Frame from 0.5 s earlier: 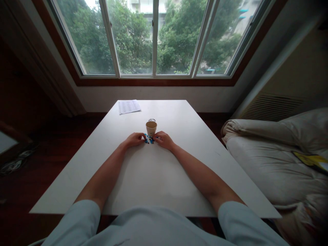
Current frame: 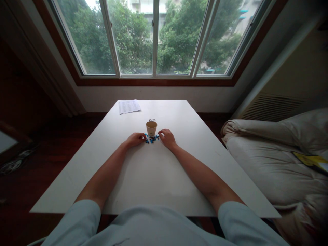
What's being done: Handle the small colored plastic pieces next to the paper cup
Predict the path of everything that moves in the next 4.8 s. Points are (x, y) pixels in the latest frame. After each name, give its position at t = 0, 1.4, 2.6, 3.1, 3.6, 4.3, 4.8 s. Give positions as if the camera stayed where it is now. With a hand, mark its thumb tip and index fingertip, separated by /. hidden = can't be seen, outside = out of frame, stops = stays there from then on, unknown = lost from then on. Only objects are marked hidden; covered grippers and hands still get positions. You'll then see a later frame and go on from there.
left hand: (145, 140)/(146, 140) (143, 139)/(144, 139) (145, 130)/(147, 131) (145, 130)/(147, 129) (144, 130)/(147, 130) (144, 131)/(147, 132) (145, 131)/(150, 125)

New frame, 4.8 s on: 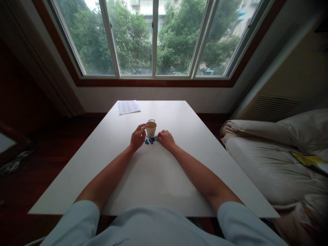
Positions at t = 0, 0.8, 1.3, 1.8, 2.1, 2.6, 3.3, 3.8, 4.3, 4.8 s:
left hand: (144, 132)/(149, 125) (149, 135)/(152, 127) (143, 132)/(146, 130) (144, 138)/(145, 139) (145, 141)/(146, 141) (145, 142)/(147, 141) (143, 141)/(146, 141) (145, 142)/(147, 141) (145, 140)/(147, 140) (145, 136)/(146, 136)
right hand: (157, 138)/(159, 137) (159, 138)/(158, 138) (161, 138)/(159, 138) (160, 139)/(158, 138) (161, 137)/(159, 136) (161, 137)/(159, 136) (162, 133)/(158, 134) (163, 132)/(158, 130) (156, 135)/(154, 126) (156, 136)/(153, 127)

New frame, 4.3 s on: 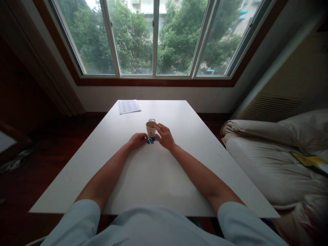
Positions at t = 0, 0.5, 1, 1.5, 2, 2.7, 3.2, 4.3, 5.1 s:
left hand: (146, 140)/(148, 140) (145, 135)/(147, 135) (145, 130)/(145, 129) (145, 130)/(147, 130) (145, 131)/(150, 125) (148, 135)/(152, 126) (146, 133)/(148, 129) (150, 140)/(154, 139) (149, 141)/(151, 140)
right hand: (157, 134)/(154, 126) (156, 136)/(154, 126) (157, 136)/(154, 126) (159, 132)/(159, 124) (159, 132)/(159, 125) (159, 132)/(158, 127) (160, 136)/(157, 137) stops

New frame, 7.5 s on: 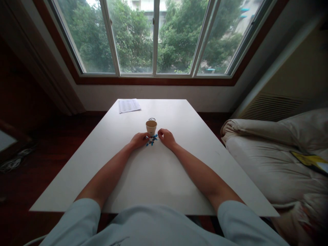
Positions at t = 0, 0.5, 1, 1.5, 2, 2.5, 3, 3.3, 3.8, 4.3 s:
right hand: (160, 135)/(159, 135) (161, 132)/(159, 133) (161, 134)/(158, 135) (159, 131)/(157, 126) (156, 134)/(154, 125) (155, 134)/(153, 125) (154, 135)/(153, 125) (155, 135)/(153, 126) (159, 132)/(157, 124) (159, 131)/(157, 126)

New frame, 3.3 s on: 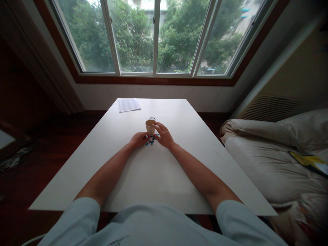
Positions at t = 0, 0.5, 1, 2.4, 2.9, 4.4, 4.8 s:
right hand: (154, 134)/(153, 125) (158, 132)/(157, 124) (158, 131)/(157, 126) (157, 134)/(155, 133) (157, 134)/(155, 133) stops

